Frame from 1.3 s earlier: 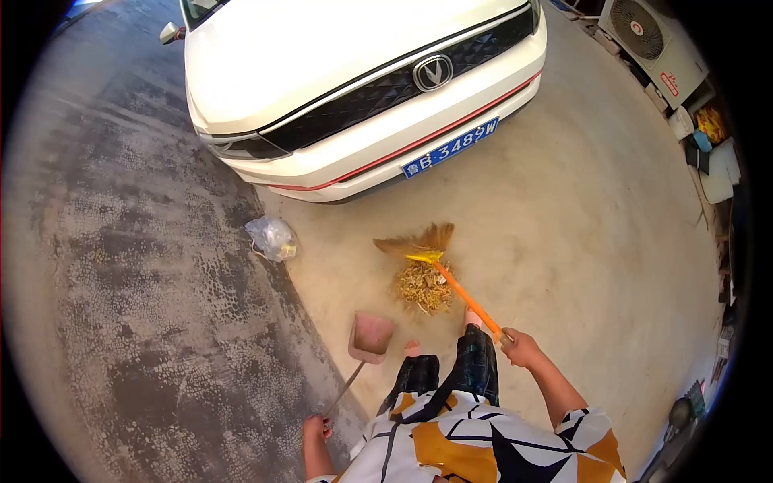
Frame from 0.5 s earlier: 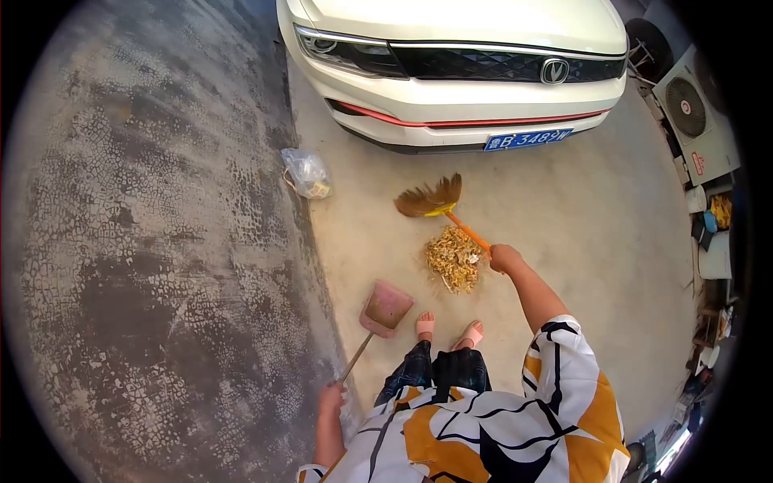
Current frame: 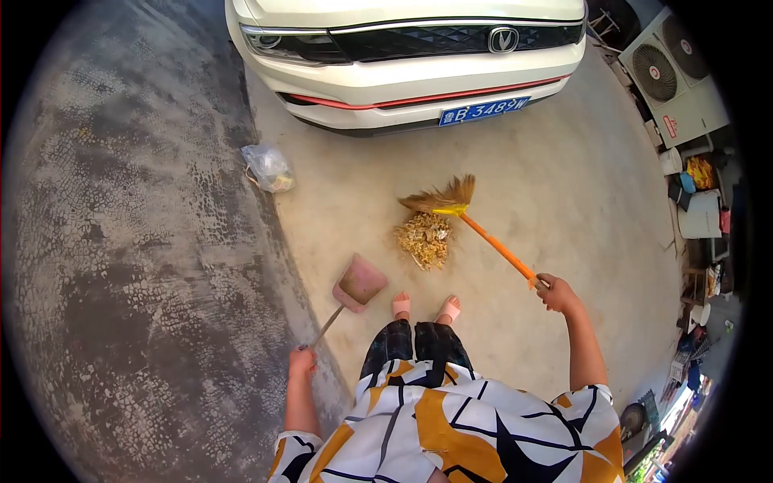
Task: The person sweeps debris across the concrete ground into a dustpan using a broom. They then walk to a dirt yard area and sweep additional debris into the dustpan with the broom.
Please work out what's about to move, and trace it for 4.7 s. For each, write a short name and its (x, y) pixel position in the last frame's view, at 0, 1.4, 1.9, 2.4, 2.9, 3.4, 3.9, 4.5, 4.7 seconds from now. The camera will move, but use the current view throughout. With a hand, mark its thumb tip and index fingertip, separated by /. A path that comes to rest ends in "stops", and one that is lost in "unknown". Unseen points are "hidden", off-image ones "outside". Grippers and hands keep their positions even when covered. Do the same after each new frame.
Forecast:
straw broom with orange handle: (466, 219) (420, 294) (434, 261) (419, 263) (464, 282) (429, 309) (383, 325) (407, 342) (416, 341)
pink long-handled dustpan: (359, 284) (375, 275) (360, 285) (354, 280) (353, 281) (357, 280) (354, 302) (356, 309) (349, 305)
pile of yellow-brown debris: (425, 239) (409, 271) (395, 281) (389, 279) (383, 281) (384, 280) (372, 290) (361, 300) (353, 296)
left hand: (313, 350)/(312, 349) (345, 294)/(345, 297) (323, 317)/(324, 318) (315, 315)/(315, 315) (306, 315)/(307, 317) (311, 311)/(311, 313) (317, 316)/(316, 316) (298, 346)/(300, 346) (289, 350)/(293, 350)
right hand: (542, 292)/(537, 280) (469, 357)/(468, 347) (506, 322)/(501, 310) (472, 300)/(470, 294) (494, 357)/(494, 350) (435, 359)/(432, 358) (396, 380)/(399, 384) (452, 408)/(451, 399) (453, 414)/(452, 410)

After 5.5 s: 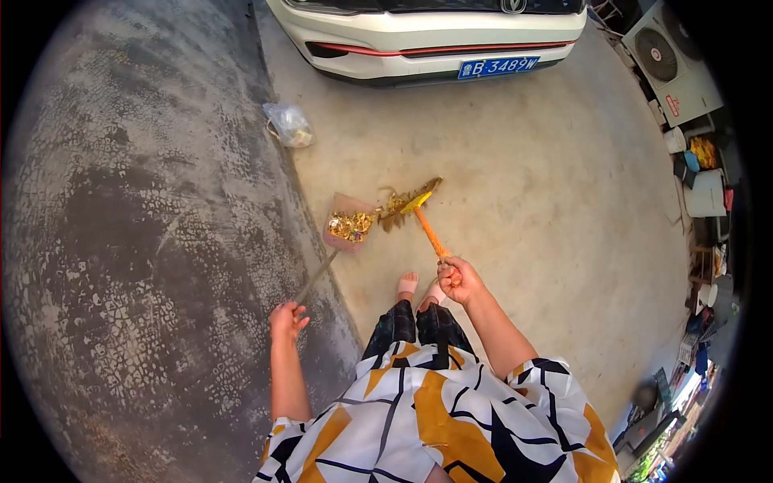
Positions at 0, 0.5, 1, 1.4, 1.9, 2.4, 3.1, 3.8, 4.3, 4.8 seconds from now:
straw broom with orange handle: (419, 213) (430, 212) (443, 194) (433, 218) (456, 237) (413, 260) (411, 211) (404, 248) (430, 247) (437, 276)
pink long-handled dustpan: (349, 225) (361, 248) (364, 248) (364, 245) (368, 240) (359, 244) (354, 247) (347, 250) (354, 252) (357, 261)
pile of yellow-brown debris: (350, 226) (363, 249) (365, 250) (366, 248) (368, 243) (363, 241) (355, 249) (350, 252) (357, 253) (359, 262)
left hand: (294, 304)/(295, 304) (306, 308)/(308, 308) (318, 298)/(319, 300) (319, 285)/(320, 287) (318, 279)/(320, 282) (317, 278)/(319, 280) (310, 288)/(312, 290) (308, 286)/(311, 288) (308, 297)/(311, 298) (310, 305)/(310, 306)
right hand: (448, 259)/(449, 264) (474, 293)/(473, 291) (460, 252)/(458, 246) (482, 278)/(481, 270) (462, 298)/(460, 293) (454, 328)/(453, 319) (463, 277)/(462, 266) (471, 305)/(467, 292) (493, 327)/(492, 308) (464, 339)/(460, 334)

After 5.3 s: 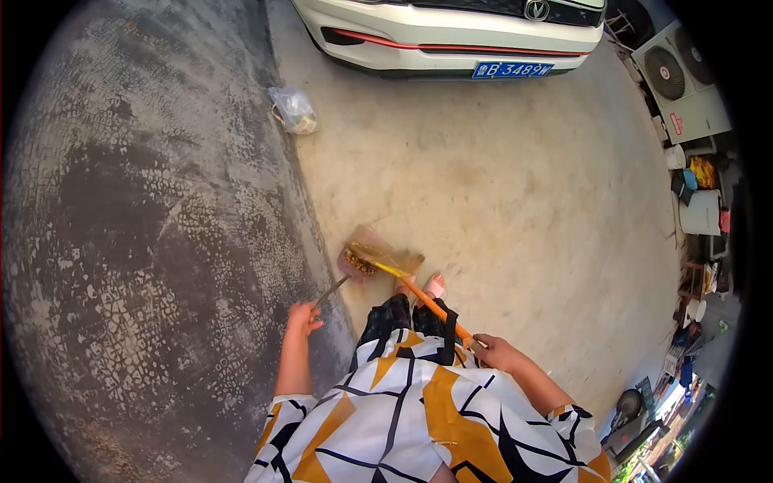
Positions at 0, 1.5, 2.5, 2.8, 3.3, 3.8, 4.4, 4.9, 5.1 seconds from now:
straw broom with orange handle: (406, 280) (446, 296) (439, 332) (472, 327) (506, 299) (527, 345) (575, 415) (549, 436) (540, 443)
pink long-handled dustpan: (362, 256) (385, 291) (380, 309) (386, 303) (425, 294) (487, 288) (604, 339) (617, 422) (606, 456)
pile of yellow-brown debris: (359, 262) (361, 274) (361, 287) (369, 278) (394, 269) (434, 254) (569, 290) (586, 381) (574, 416)
left hand: (314, 304)/(313, 306) (326, 337)/(328, 337) (323, 355)/(324, 356) (328, 353)/(331, 354) (359, 325)/(359, 327) (414, 308)/(413, 310) (591, 321)/(589, 320) (639, 379)/(640, 375) (638, 409)/(640, 406)
right hand: (477, 346)/(474, 339) (465, 355)/(464, 347) (479, 388)/(482, 377) (510, 404)/(509, 393) (499, 364)/(501, 357) (523, 430)/(516, 424) (545, 433)/(541, 430) (534, 435)/(532, 434) (532, 438)/(530, 436)

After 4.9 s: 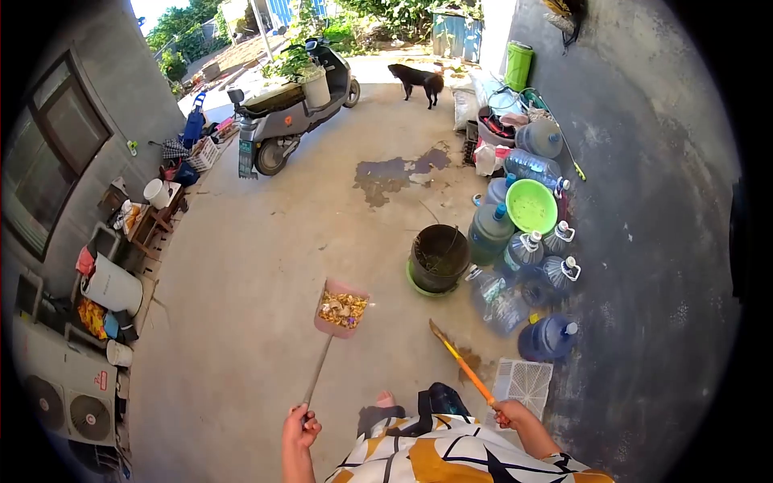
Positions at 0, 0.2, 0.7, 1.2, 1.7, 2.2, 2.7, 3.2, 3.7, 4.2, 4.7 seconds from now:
straw broom with orange handle: (460, 361) (479, 366) (502, 363) (507, 353) (502, 358) (493, 361) (480, 357) (392, 330) (291, 301) (300, 242) (373, 162)
pink long-handled dustpan: (342, 310) (380, 261) (459, 230) (466, 243) (467, 242) (460, 246) (433, 227) (283, 318) (241, 406) (272, 348) (299, 227)
pile of yellow-brown debris: (342, 309) (380, 261) (460, 232) (471, 254) (441, 269) stops
left hand: (304, 406)/(300, 408) (312, 362)/(306, 364) (419, 313)/(416, 310) (441, 364)/(440, 360) (431, 354)/(431, 353) (420, 379)/(415, 377) (401, 369)/(397, 374) (301, 372)/(301, 376) (277, 420)/(279, 423) (286, 376)/(287, 377) (271, 269)/(276, 270)
right hand: (491, 408)/(494, 412) (500, 415)/(501, 419) (521, 413)/(523, 420) (527, 403)/(525, 409) (527, 408)/(523, 411) (520, 402)/(523, 407) (508, 397)/(511, 402) (452, 353)/(450, 361) (354, 294)/(351, 304) (358, 229)/(354, 242) (385, 183)/(382, 188)

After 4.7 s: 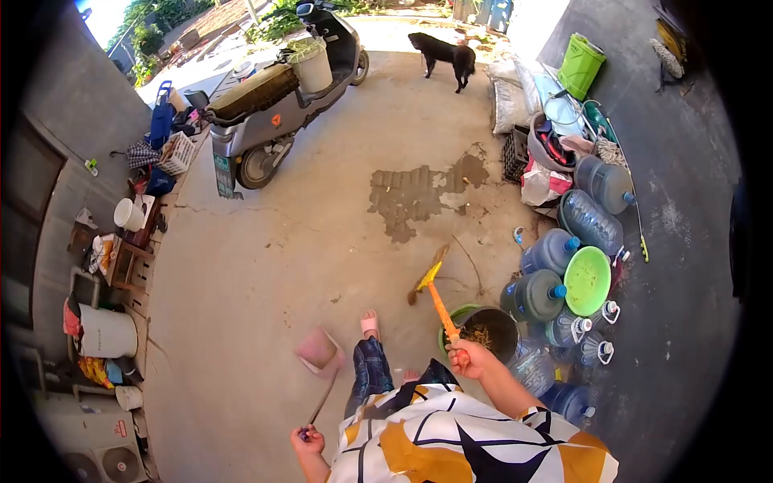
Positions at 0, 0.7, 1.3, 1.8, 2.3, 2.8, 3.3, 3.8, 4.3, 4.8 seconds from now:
straw broom with orange handle: (434, 291) (475, 240) (494, 116) (456, 67) (420, 49) (423, 45) (427, 18) (432, 23) (445, 32) (439, 28)
pink long-handled dustpan: (319, 353) (339, 199) (374, 139) (385, 81) (374, 50) (373, 54) (393, 45) (405, 21) stops
left hand: (299, 427)/(304, 427) (288, 236)/(292, 238) (330, 149)/(334, 152) (356, 82)/(357, 84) (348, 56)/(351, 56) (366, 47)/(368, 48) (378, 37)/(379, 37) (383, 20)/(383, 21) stops
right hand: (454, 346)/(449, 348) (479, 265)/(480, 268) (500, 135)/(500, 138) (466, 77)/(462, 79) (443, 58)/(442, 61) (443, 48)/(445, 48) (453, 28)/(451, 31) (444, 30)/(445, 33) (444, 29)/(446, 33) (433, 29)/(434, 29)

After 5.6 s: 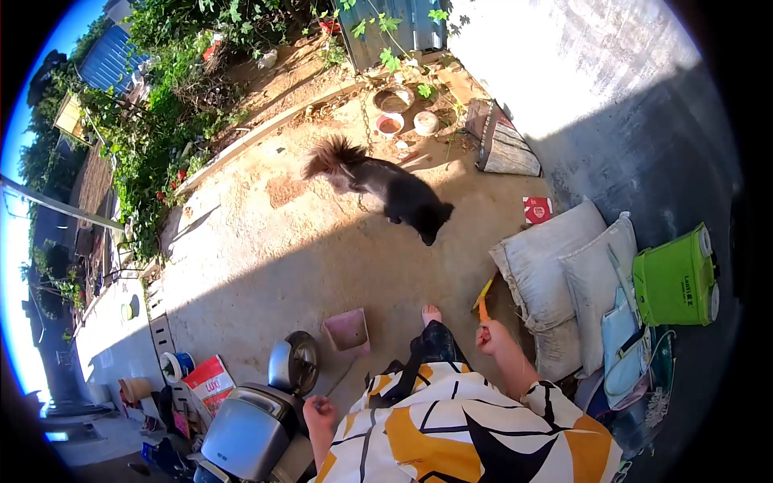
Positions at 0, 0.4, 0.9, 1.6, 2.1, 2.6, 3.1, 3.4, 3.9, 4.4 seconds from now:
straw broom with orange handle: (483, 303) (421, 248) (420, 247) (415, 247) (411, 245) (405, 249) (396, 248) (378, 251) (384, 191) (261, 98)
pink long-handled dustpan: (347, 332) (340, 307) (329, 300) (330, 281) (324, 296) (322, 298) (306, 291) (282, 289) (252, 279) (214, 265)
left hand: (316, 397)/(318, 400) (313, 391)/(315, 392) (296, 357)/(296, 360) (290, 344)/(287, 340) (286, 346)/(287, 349) (289, 351)/(290, 353) (279, 342)/(279, 344) (264, 338)/(266, 340) (244, 331)/(246, 333) (210, 319)/(211, 318)
right hand: (478, 324)/(483, 328) (427, 272)/(431, 275) (449, 285)/(451, 288) (442, 289)/(443, 293) (441, 286)/(440, 291) (433, 301)/(431, 304) (425, 289)/(428, 292) (409, 281)/(412, 285) (392, 225)/(392, 231) (283, 150)/(283, 148)

